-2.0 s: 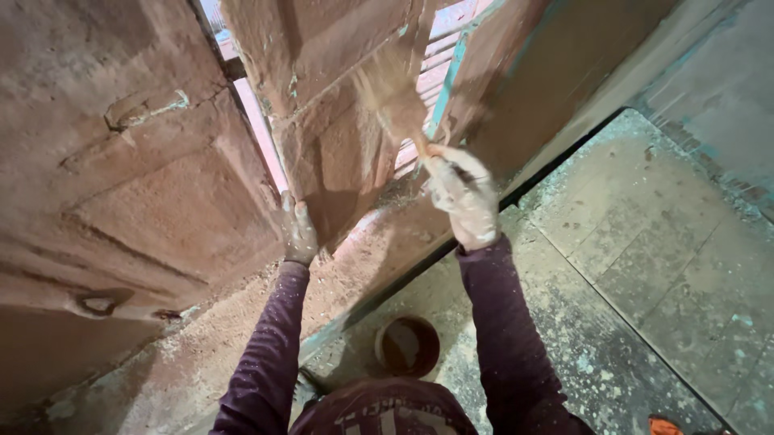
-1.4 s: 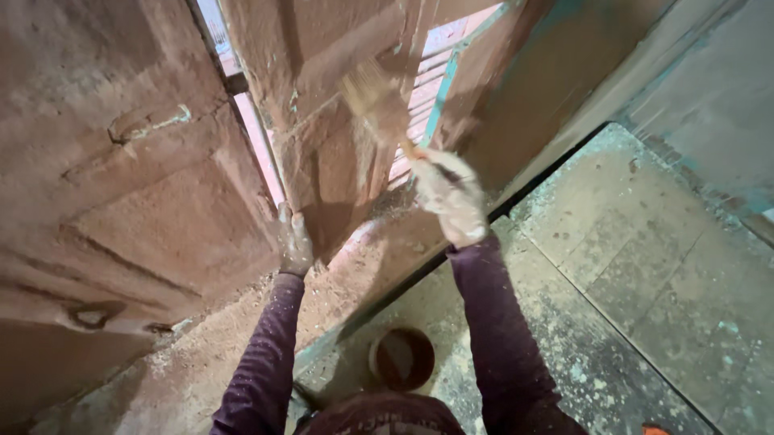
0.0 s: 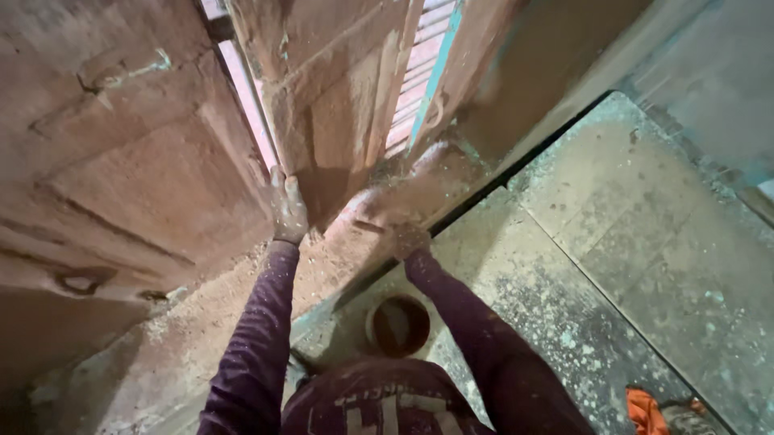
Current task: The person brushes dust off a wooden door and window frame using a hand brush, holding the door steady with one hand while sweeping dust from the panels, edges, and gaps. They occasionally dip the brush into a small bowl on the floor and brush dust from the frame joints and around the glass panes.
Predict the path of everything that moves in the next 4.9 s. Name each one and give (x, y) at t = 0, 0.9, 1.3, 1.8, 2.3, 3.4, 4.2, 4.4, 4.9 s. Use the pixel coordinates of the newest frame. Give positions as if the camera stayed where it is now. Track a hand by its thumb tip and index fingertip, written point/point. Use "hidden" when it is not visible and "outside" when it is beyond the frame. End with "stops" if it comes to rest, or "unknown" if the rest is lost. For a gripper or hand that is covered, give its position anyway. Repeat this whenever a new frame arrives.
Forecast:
wooden-handled paintbrush: (369, 226) (409, 87) (376, 163) (382, 258) (415, 350) (403, 339) (410, 358) (407, 369) (407, 377)
brown wooden shutter panel: (333, 73) (331, 83) (342, 57) (358, 74) (332, 159) stops
left hand: (290, 161)/(274, 144) (298, 175)/(281, 154) (306, 172)/(287, 149) (314, 188)/(313, 177) (359, 266)/(349, 252) (358, 349)/(356, 341) (381, 384)/(393, 344) (383, 381)/(393, 341) (389, 381)/(400, 345)
right hand: (383, 226)/(385, 223) (422, 162)/(424, 149) (407, 191)/(420, 175) (395, 279)/(403, 282) (428, 355)/(426, 348) (397, 337)/(399, 337) (409, 388)/(414, 356) (406, 399)/(409, 366) (410, 401)/(409, 372)

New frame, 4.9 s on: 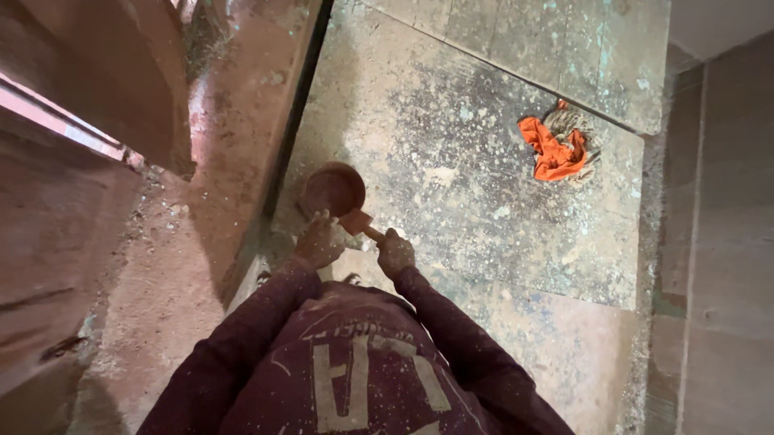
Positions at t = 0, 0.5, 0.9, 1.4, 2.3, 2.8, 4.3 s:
wooden-handled paintbrush: (363, 226) (364, 215) (372, 213) (359, 221) (320, 75) (250, 90) (197, 45)
brown wooden shutter panel: (115, 60) (115, 60) (115, 60) (115, 60) (115, 60) (115, 60) outside
left hand: (351, 239)/(340, 207) (333, 237)/(333, 210) (337, 225)/(331, 200) (336, 229)/(327, 193) (183, 102)/(180, 74) outside outside
right hand: (376, 241)/(362, 222) (370, 217)/(366, 225) (375, 215)/(379, 214) (379, 241)/(364, 223) (325, 118)/(318, 110) (280, 115)/(279, 96) (229, 62)/(208, 47)

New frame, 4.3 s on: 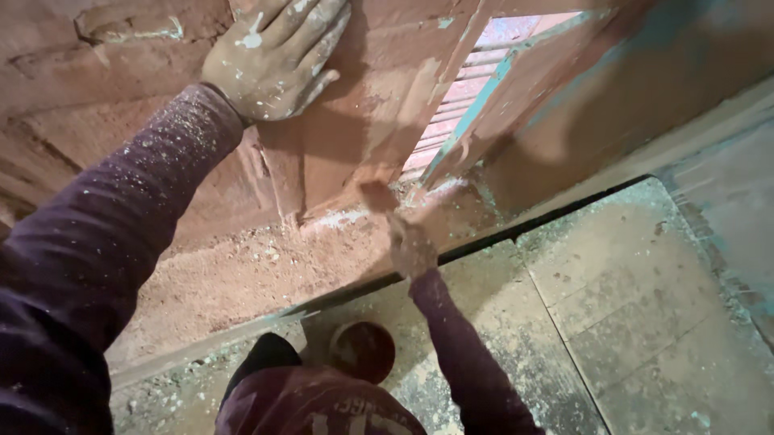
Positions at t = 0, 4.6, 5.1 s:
wooden-handled paintbrush: (385, 205) (382, 168) (379, 180)
left hand: (333, 69)/(336, 7) (326, 69)/(329, 26) (328, 67)/(329, 21)
right hand: (390, 228)/(389, 210) (386, 204)/(393, 185) (385, 201)/(384, 184)

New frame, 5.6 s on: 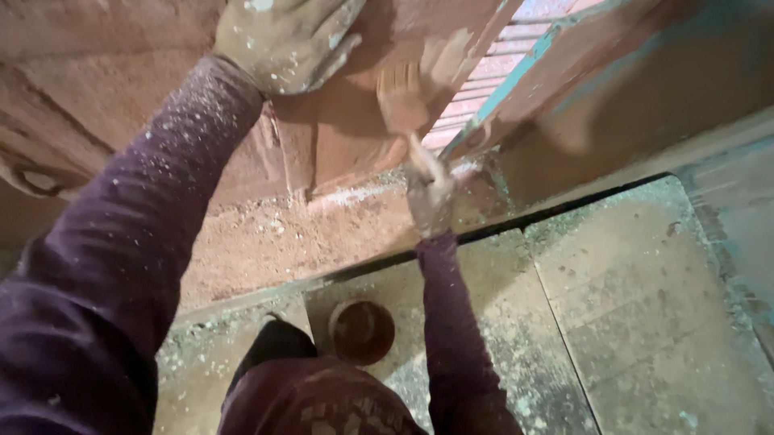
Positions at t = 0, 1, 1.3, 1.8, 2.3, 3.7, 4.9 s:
wooden-handled paintbrush: (406, 117) (404, 98) (368, 187) (401, 131) (369, 210) (357, 167) (405, 101)
right hand: (407, 164)/(416, 140) (411, 160)/(419, 129) (376, 213)/(375, 195) (415, 182)/(413, 154) (377, 219)/(376, 208) (362, 202)/(364, 184) (407, 184)/(416, 157)

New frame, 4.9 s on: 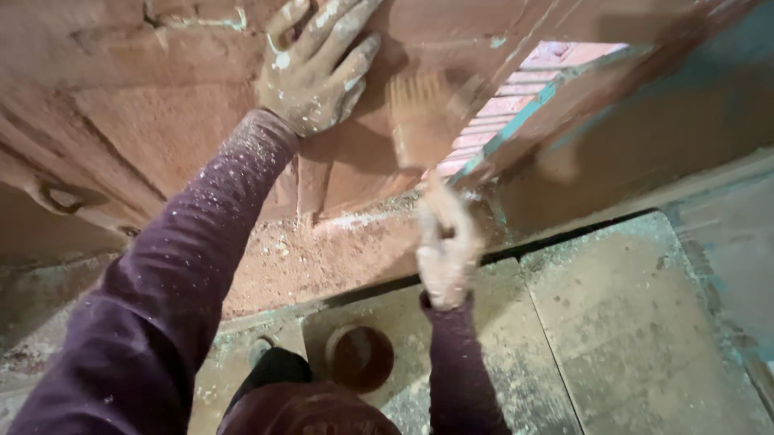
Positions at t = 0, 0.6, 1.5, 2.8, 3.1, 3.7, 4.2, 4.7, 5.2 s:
wooden-handled paintbrush: (421, 137) (425, 129) (457, 120) (409, 185) (395, 228) (455, 121) (474, 104) (474, 113) (454, 136)
right hand: (419, 215)/(428, 189) (430, 205)/(433, 188) (443, 187)/(458, 166) (413, 227)/(425, 213) (400, 248)/(404, 238) (453, 187)/(455, 181) (474, 175)/(481, 155) (475, 173)/(480, 155) (462, 184)/(471, 173)

